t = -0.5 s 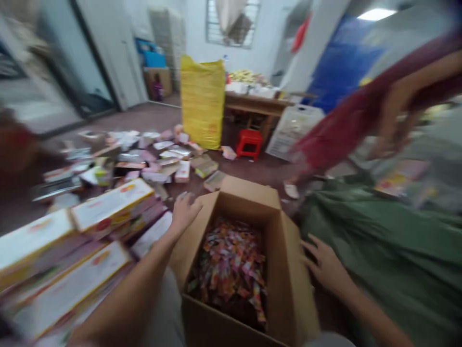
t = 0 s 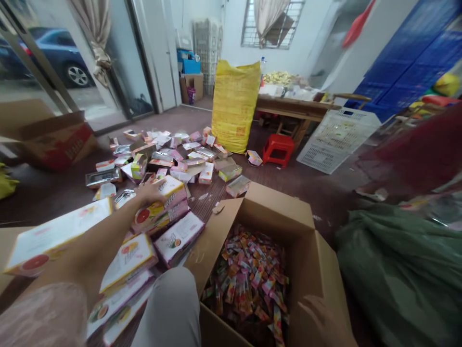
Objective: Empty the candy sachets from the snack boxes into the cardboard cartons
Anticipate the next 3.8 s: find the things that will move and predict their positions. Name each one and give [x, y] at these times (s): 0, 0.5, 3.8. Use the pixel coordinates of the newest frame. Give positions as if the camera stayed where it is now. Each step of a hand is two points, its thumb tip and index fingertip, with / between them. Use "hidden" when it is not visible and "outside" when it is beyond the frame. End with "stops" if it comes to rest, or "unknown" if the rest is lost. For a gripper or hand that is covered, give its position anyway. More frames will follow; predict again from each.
pink and yellow grapefruit snack box: [160, 204] [265, 275] [249, 224]
left hand: [165, 201]/[164, 180] [263, 249]/[272, 250] [238, 209]/[256, 223]
right hand: [301, 302]/[297, 302] [304, 252]/[273, 254] [266, 272]/[256, 275]

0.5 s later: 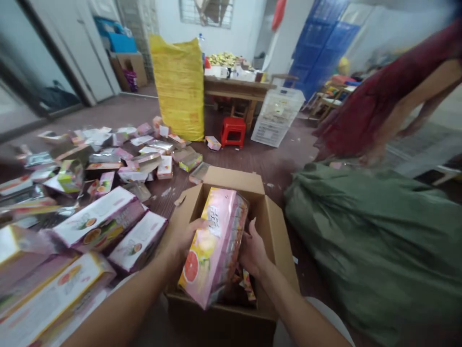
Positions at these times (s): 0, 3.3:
pink and yellow grapefruit snack box: [214, 247] [195, 207]
left hand: [213, 225]/[225, 223] [188, 195]/[207, 203]
right hand: [248, 216]/[225, 226] [217, 244]/[213, 250]

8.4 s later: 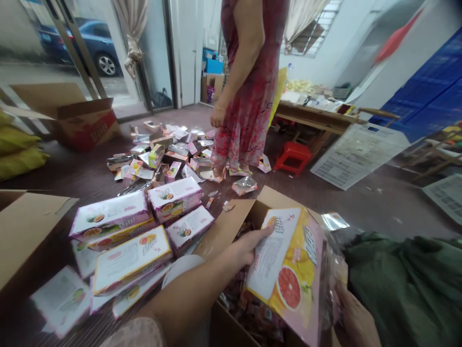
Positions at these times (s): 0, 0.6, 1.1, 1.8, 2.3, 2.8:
pink and yellow grapefruit snack box: [292, 272] [283, 238] [291, 231] [299, 260] [310, 270] [383, 270]
pink and yellow grapefruit snack box: [132, 261] [132, 261] [132, 261] [132, 261] [132, 261] [139, 254]
left hand: [273, 228]/[281, 237] [261, 222]/[270, 224] [262, 213]/[270, 219] [259, 237]/[253, 236] [231, 263]/[230, 254] [136, 275]/[136, 240]

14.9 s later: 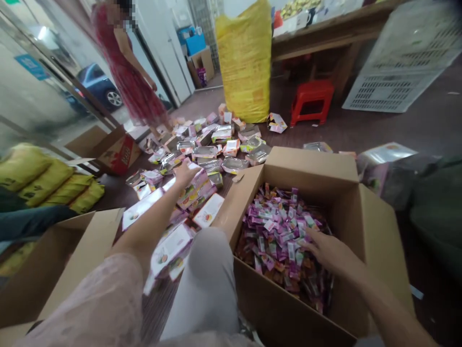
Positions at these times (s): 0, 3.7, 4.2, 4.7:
purple and white passion fruit snack box: [192, 186] [299, 199] [290, 191] [385, 110]
right hand: [303, 240]/[299, 228] [351, 201]/[337, 216] [299, 237]/[313, 200] [310, 231]/[311, 215]

